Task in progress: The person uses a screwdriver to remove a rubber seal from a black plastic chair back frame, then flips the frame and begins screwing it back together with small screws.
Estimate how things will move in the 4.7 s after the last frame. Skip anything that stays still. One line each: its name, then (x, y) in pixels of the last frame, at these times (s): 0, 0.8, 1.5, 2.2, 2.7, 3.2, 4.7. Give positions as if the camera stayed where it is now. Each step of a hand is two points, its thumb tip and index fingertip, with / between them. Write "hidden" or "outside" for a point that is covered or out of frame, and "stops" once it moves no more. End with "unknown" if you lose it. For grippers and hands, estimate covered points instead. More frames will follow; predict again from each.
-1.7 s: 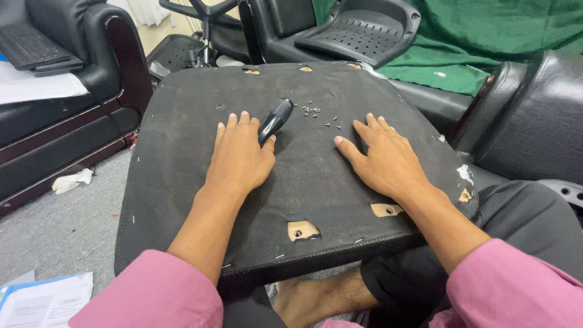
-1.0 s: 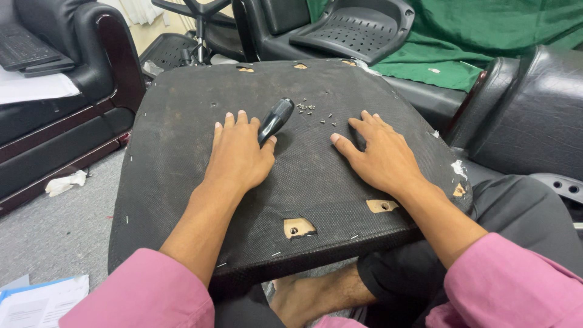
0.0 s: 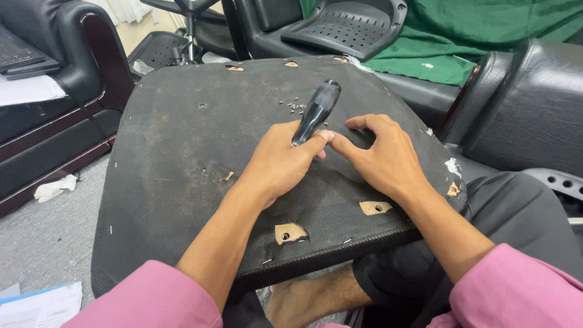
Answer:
black-handled screwdriver: (299, 140) (301, 135) (456, 135) outside outside outside hidden
curved grey rubber seal: (576, 220) (576, 220) (576, 220) (576, 220) outside outside (387, 10)
left hand: (326, 136)/(321, 151) (327, 128)/(329, 140) (492, 135)/(491, 137) (574, 217)/(550, 231) (582, 243)/(563, 248) (569, 244)/(556, 245) (394, 16)/(415, 40)
right hand: (334, 140)/(353, 125) (335, 138)/(352, 125) (522, 90)/(457, 124) outside outside outside/(578, 197) unknown

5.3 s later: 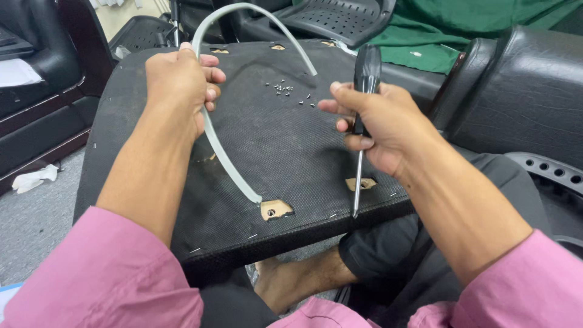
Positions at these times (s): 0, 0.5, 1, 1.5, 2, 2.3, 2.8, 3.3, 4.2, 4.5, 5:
black-handled screwdriver: (362, 129) (350, 159) (442, 158) outside outside outside outside outside hidden hidden (500, 86)
curved grey rubber seal: (198, 41) (203, 75) (209, 72) stops
black plastic chair frame with holes: outside outside outside outside outside outside outside outside outside outside (429, 51)
left hand: (183, 46)/(213, 63) (218, 87)/(195, 86) (463, 106)/(449, 116) outside (574, 288)/(579, 282) outside outside outside outside outside (398, 82)/(367, 17)
right hand: (336, 87)/(336, 94) (327, 120)/(330, 131) (435, 114)/(426, 114) outside outside outside outside outside outside outside (417, 74)/(429, 72)

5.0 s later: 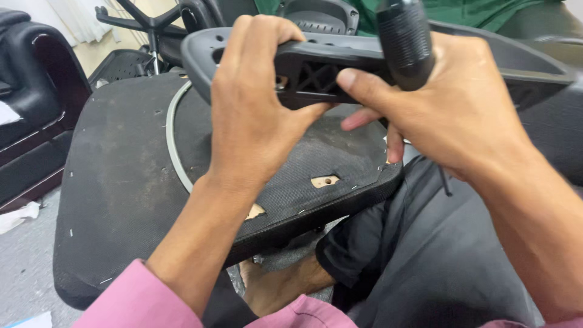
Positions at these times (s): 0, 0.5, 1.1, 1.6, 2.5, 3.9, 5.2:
black-handled screwdriver: (417, 87) (417, 138) (397, 166) (466, 157) hidden outside (364, 189)
black plastic chair frame with holes: (364, 62) (231, 84) (236, 103) (236, 112) (236, 112) (236, 112) (223, 112)
curved grey rubber seal: hidden hidden hidden hidden (470, 183) outside (512, 188)
left hand: (337, 89)/(296, 39) (233, 109)/(178, 87) (252, 145)/(211, 114) (427, 107)/(413, 98) (550, 205)/(528, 202) outside/(580, 193) (285, 131)/(287, 121)
right hand: (349, 82)/(364, 79) (364, 119)/(378, 121) (343, 155)/(351, 150) (425, 128)/(429, 144) (514, 218)/(524, 217) outside (332, 153)/(335, 165)

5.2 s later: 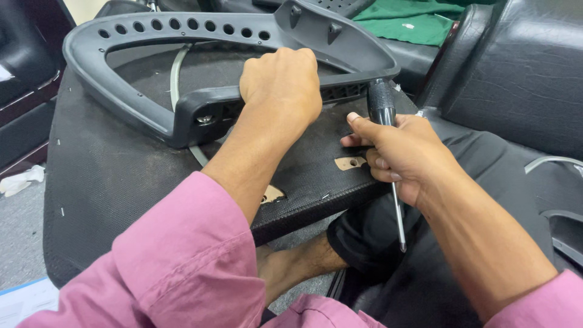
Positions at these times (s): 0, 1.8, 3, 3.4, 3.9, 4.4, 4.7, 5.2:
black-handled screwdriver: (389, 159) (337, 92) (382, 21) (323, 69) (285, 61) (411, 50) (392, 84) (431, 75)
curved grey rubber seal: (176, 71) (242, 18) outside outside outside (145, 17) outside outside
black plastic chair frame with holes: (228, 68) outside (197, 65) (195, 72) (195, 72) (226, 75) (216, 70) (237, 65)
left hand: (299, 93)/(301, 81) outside (205, 62)/(237, 85) (246, 74)/(279, 113) (206, 3)/(216, 17) (124, 22)/(126, 48) (147, 35)/(145, 18) (162, 64)/(161, 40)
right hand: (354, 119)/(356, 133) (313, 98)/(327, 97) (342, 32)/(365, 35) (288, 78)/(313, 80) (238, 65)/(275, 77) (353, 23)/(376, 40) (341, 54)/(360, 68) (404, 30)/(408, 49)

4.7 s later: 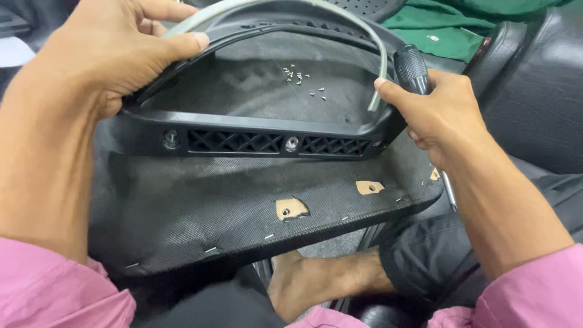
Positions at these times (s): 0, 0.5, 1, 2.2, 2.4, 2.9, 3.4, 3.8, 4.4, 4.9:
black-handled screwdriver: (426, 120) (462, 115) (472, 140) (488, 125) (475, 117) (447, 103) (432, 117) (431, 130) (435, 134) (431, 137)
curved grey rubber seal: (264, 2) (298, 20) (284, 20) (290, 13) (292, 13) (295, 22) (286, 31) (280, 27) (285, 27) (282, 31)
black plastic chair frame with holes: (269, 91) (282, 85) (270, 82) (276, 76) (279, 73) (277, 70) (275, 70) (268, 73) (282, 73) (285, 75)
left hand: (199, 46)/(197, 28) (205, 73)/(206, 50) (200, 74)/(203, 54) (198, 71)/(200, 52) (198, 67)/(202, 50) (202, 61)/(203, 42) (205, 87)/(212, 57) (200, 74)/(196, 51) (212, 68)/(208, 44) (391, 69)/(381, 79)
right hand: (379, 85)/(395, 100) (442, 69)/(442, 87) (432, 102)/(449, 120) (449, 79)/(456, 107) (458, 50)/(450, 82) (412, 50)/(427, 77) (399, 72)/(413, 94) (403, 81)/(416, 109) (423, 67)/(427, 102) (420, 70)/(425, 109)

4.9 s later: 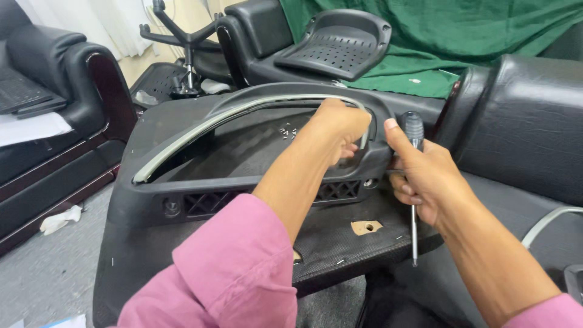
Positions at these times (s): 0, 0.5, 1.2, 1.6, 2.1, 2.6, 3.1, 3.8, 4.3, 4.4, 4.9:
black-handled screwdriver: (413, 182) (412, 181) (412, 183) (413, 182) (412, 185) (414, 183) (424, 128) (416, 137) (424, 110) (411, 118) (459, 55)
left hand: (367, 121)/(361, 128) (377, 123)/(361, 135) (367, 130)/(367, 139) (379, 127)/(375, 126) (377, 131)/(372, 131) (362, 126)/(366, 121) (363, 128)/(369, 124) (367, 132)/(370, 129) (370, 130)/(366, 129) stops
right hand: (391, 123)/(403, 156) (390, 122)/(401, 156) (391, 122)/(397, 156) (392, 123)/(391, 152) (391, 122)/(395, 152) (391, 122)/(393, 154) (384, 100)/(397, 106) (377, 112)/(390, 120) (417, 95)/(433, 87) (406, 113)/(418, 106) (467, 39)/(455, 42)

